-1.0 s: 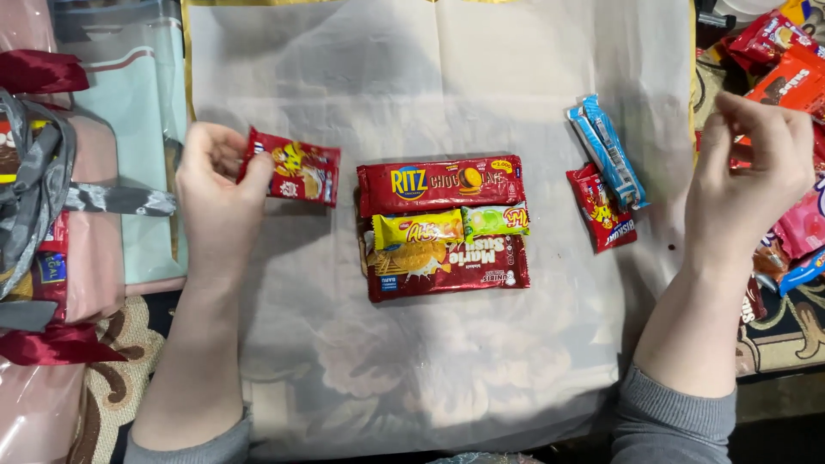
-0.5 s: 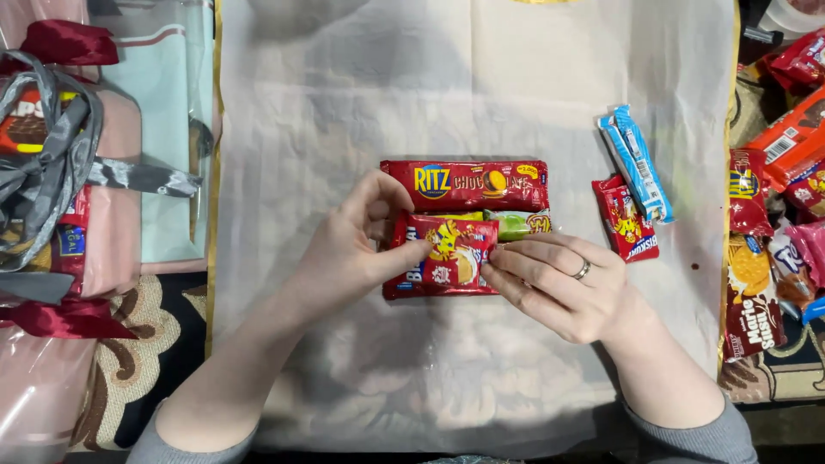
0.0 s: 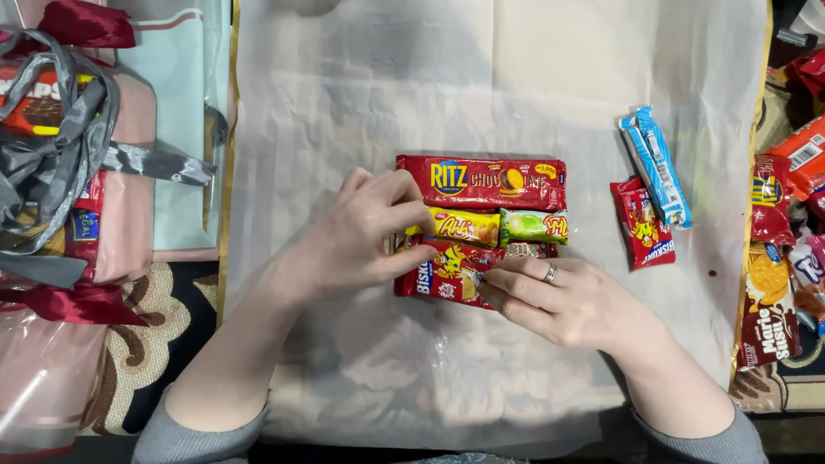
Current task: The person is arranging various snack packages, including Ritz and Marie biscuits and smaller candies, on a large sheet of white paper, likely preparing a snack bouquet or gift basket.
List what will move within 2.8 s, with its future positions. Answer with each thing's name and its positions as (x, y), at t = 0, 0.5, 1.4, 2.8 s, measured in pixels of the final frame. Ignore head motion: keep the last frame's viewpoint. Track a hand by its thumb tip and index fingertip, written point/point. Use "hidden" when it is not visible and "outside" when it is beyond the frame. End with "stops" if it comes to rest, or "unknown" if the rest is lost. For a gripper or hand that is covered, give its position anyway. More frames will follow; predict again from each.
left hand: (433, 251)/(420, 235) (429, 229)/(435, 212) (441, 237)/(431, 217) (448, 269)/(460, 225)
right hand: (498, 298)/(500, 293) (480, 301)/(473, 268) (477, 302)/(479, 254) (619, 185)/(620, 169)

